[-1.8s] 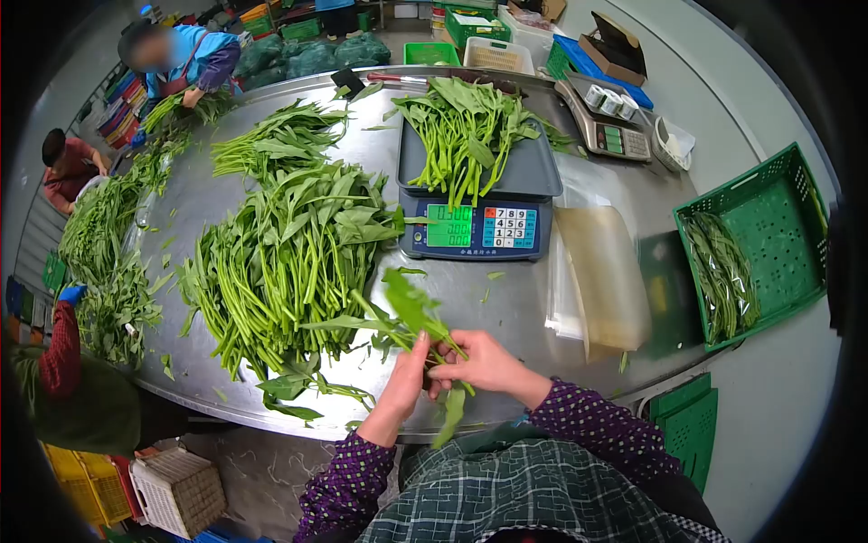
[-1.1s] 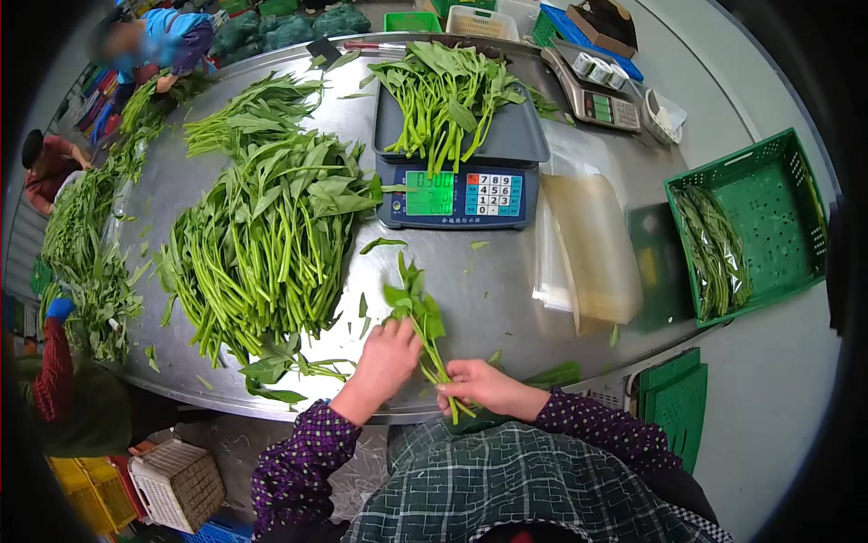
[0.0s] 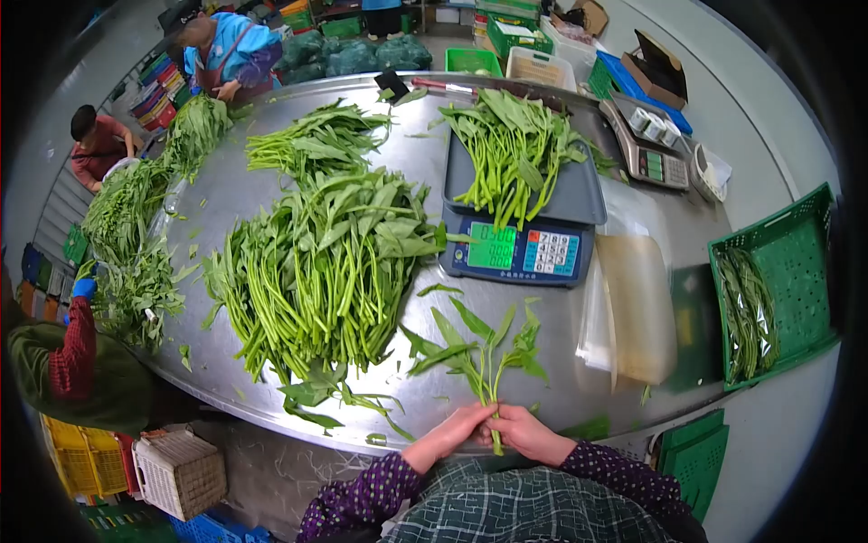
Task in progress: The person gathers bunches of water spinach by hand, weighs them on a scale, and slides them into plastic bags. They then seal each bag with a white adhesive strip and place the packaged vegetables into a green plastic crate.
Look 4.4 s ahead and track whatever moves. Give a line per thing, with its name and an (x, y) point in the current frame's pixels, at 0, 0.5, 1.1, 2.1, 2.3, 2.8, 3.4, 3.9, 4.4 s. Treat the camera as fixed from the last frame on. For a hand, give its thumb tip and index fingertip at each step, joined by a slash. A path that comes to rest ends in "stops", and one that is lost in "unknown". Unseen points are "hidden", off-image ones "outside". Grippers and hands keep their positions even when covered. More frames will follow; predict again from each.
bunch of water spinach: (515, 149) (515, 149) (515, 149) (515, 149) (518, 149) (652, 178) (604, 354) (598, 369) (626, 382)
small handful of water spinach stalks: (486, 360) (564, 88) hidden hidden hidden hidden hidden hidden hidden
translucent beige wrapping sheet: (635, 307) (635, 307) (637, 301) (602, 338) (602, 338) (602, 338) (634, 331) (604, 350) (623, 360)
left hand: (491, 407)/(500, 404) (377, 293)/(368, 300) (414, 233)/(412, 245) (453, 141)/(433, 167) (498, 147)/(482, 167) (636, 250)/(636, 235) (585, 294)/(587, 285) (559, 346)/(560, 336) (611, 358)/(594, 344)
right hand: (488, 420)/(480, 421) (537, 137)/(541, 148) (598, 357)/(612, 349) (619, 201)/(607, 219) (550, 163)/(548, 190) (641, 257)/(640, 236) (661, 344)/(670, 327) (635, 348)/(635, 348) (649, 335)/(643, 341)

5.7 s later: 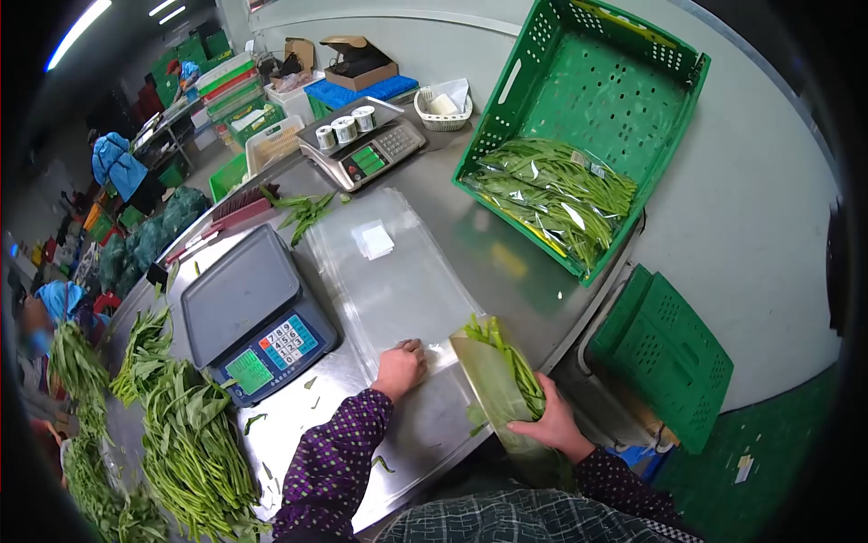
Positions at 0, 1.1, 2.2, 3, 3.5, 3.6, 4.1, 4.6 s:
bunch of water spinach: (513, 380) (452, 400) (173, 438) (280, 450) (326, 535) (345, 535) outside (441, 442)
translucent beige wrapping sheet: (502, 394) (436, 389) (370, 294) (386, 336) outside (508, 141) (430, 188) (430, 188)
clear plastic bag: (400, 299) (402, 323) (295, 409) (343, 448) (363, 478) (370, 484) (340, 492) (442, 436)
left hand: (418, 360)/(417, 354) (397, 375)/(403, 382) (148, 336)/(129, 308) (318, 453)/(306, 461) (296, 494)/(269, 498) (302, 507)/(275, 508) (188, 495)/(197, 501) (446, 537)/(449, 532)
right hand: (511, 426)/(537, 372) (437, 380)/(455, 348) (418, 187)/(406, 179) (352, 435)/(374, 418) unknown

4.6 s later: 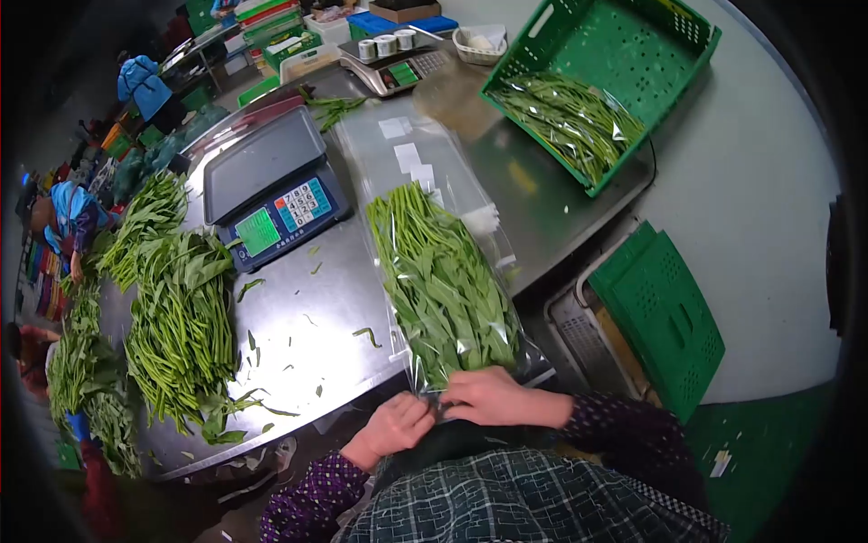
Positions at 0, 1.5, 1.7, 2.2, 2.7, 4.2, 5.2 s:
bunch of water spinach: (441, 282) (439, 269) (442, 261) (441, 262) (442, 284) (438, 257) (577, 97)
clear plastic bag: (441, 288) (439, 269) (442, 261) (441, 262) (444, 290) (438, 257) (577, 97)
left hand: (426, 420)/(431, 411) (403, 296)/(395, 277) (428, 273)/(419, 253) (446, 271)/(431, 243) (413, 382)/(438, 360) (381, 353)/(384, 333) (421, 220)/(423, 217)
right hand: (450, 414)/(453, 405) (450, 324)/(473, 292) (452, 322)/(465, 302) (453, 308)/(457, 307) (575, 401)/(570, 381) (503, 291)/(491, 273) (588, 97)/(584, 81)

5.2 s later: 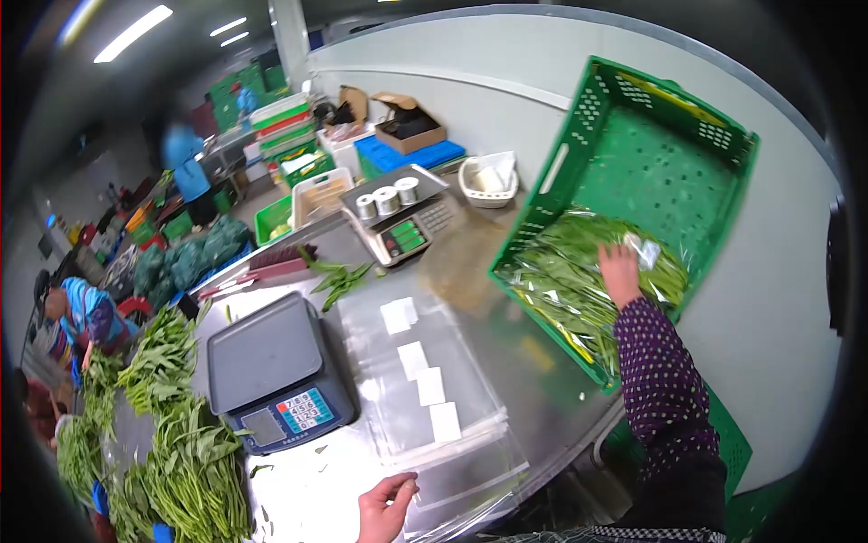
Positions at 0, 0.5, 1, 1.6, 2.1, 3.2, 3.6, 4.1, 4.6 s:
translucent beige wrapping sheet: (465, 265) (465, 265) (365, 379) (303, 409) (303, 409) (303, 409) (303, 409) (303, 409) (308, 400)
bunch of water spinach: hidden hidden hidden (203, 463) (208, 459) (206, 452) (183, 437) (210, 287) (259, 334)
left hand: (411, 485)/(415, 474) (383, 493)/(384, 487) (187, 496)/(182, 499) (179, 483)/(189, 494) (185, 482)/(209, 495) (196, 493)/(219, 495) (223, 501)/(214, 495) (229, 506)/(216, 497) (230, 511)/(214, 500)
right hand: (609, 264)/(604, 243) (489, 285)/(492, 287) (364, 399)/(361, 385) (194, 487)/(203, 487) (201, 495)/(202, 477) (203, 499)/(205, 494) (186, 480)/(185, 473) (211, 363)/(215, 349) (329, 422)/(347, 373)

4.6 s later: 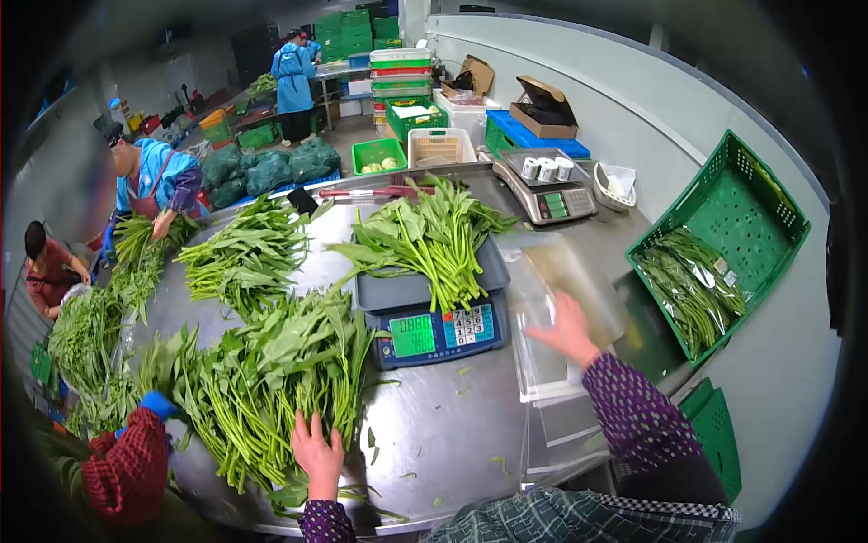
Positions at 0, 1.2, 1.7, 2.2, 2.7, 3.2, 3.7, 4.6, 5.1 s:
translucent beige wrapping sheet: (572, 292) (560, 327) (560, 327) (560, 327) (560, 327) (560, 327) (560, 327) (615, 380) (702, 365)
bunch of water spinach: (431, 242) (431, 242) (425, 235) (439, 241) (439, 241) (486, 238) (548, 400) (553, 406) (657, 386)
few leafy water spinach stalks: hidden hidden (500, 194) (366, 368) (415, 439) stops
left hand: (334, 432)/(315, 416) (449, 318)/(439, 306) (475, 279)/(468, 269) (441, 397)/(441, 393) (403, 303)/(393, 321) (501, 267)/(495, 264) (515, 362)/(533, 339) (546, 394)/(535, 384) (615, 412)/(607, 378)
right hand: (527, 332)/(555, 290) (468, 258)/(484, 272) (527, 189)/(525, 196) (472, 434)/(455, 411) (494, 260)/(497, 279) (500, 281)/(489, 267) (555, 360)/(543, 342) (558, 352)/(570, 345) (637, 381)/(649, 336)

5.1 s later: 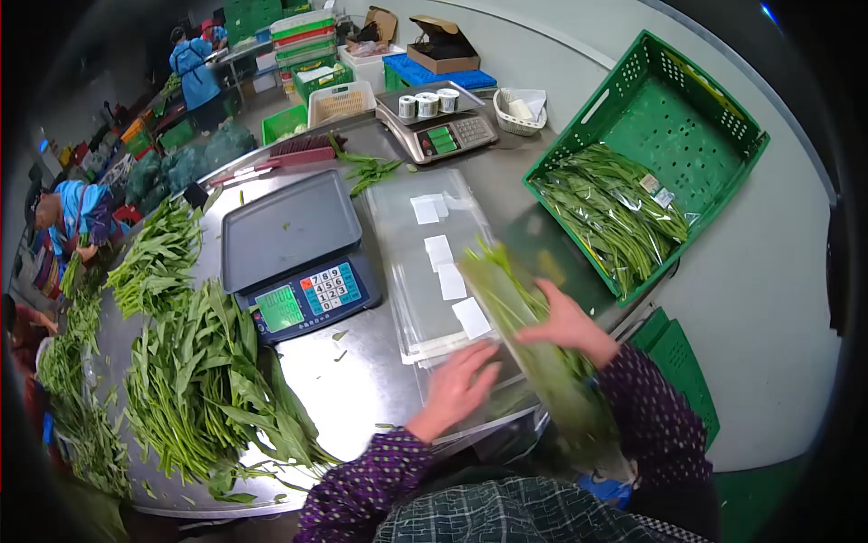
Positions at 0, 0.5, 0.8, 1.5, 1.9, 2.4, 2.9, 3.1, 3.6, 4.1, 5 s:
translucent beige wrapping sheet: (540, 353) (580, 374) (571, 374) (554, 410) (539, 399) (550, 424) (492, 431) (464, 425) (469, 424) (507, 398) (531, 513)
bunch of water spinach: (545, 346) (567, 389) (552, 390) (532, 399) (503, 390) (507, 401) (489, 405) (483, 411) (461, 404) (451, 239) (446, 328)
clear plastic bag: (434, 278) (457, 278) (445, 300) (423, 313) (434, 310) (454, 317) (454, 317) (455, 335) (460, 378) (451, 294) (447, 348)
left hand: (495, 379)/(480, 336) (471, 358)/(468, 329) (468, 384)/(470, 359) (442, 340)/(438, 342) (451, 331)/(445, 332) (472, 377)/(484, 359) (430, 372)/(426, 368) (427, 399)/(427, 393) (425, 462)/(433, 430) (339, 291)/(298, 183) (439, 373)/(442, 363)
right hand: (518, 339)/(539, 279) (556, 419)/(586, 372) (541, 429)/(572, 378) (520, 423)/(547, 372) (503, 425)/(517, 369) (490, 407)/(502, 351) (472, 371)/(499, 341) (499, 370)/(495, 369) (512, 464)/(506, 437) (572, 212)/(546, 170) (479, 380)/(491, 339)

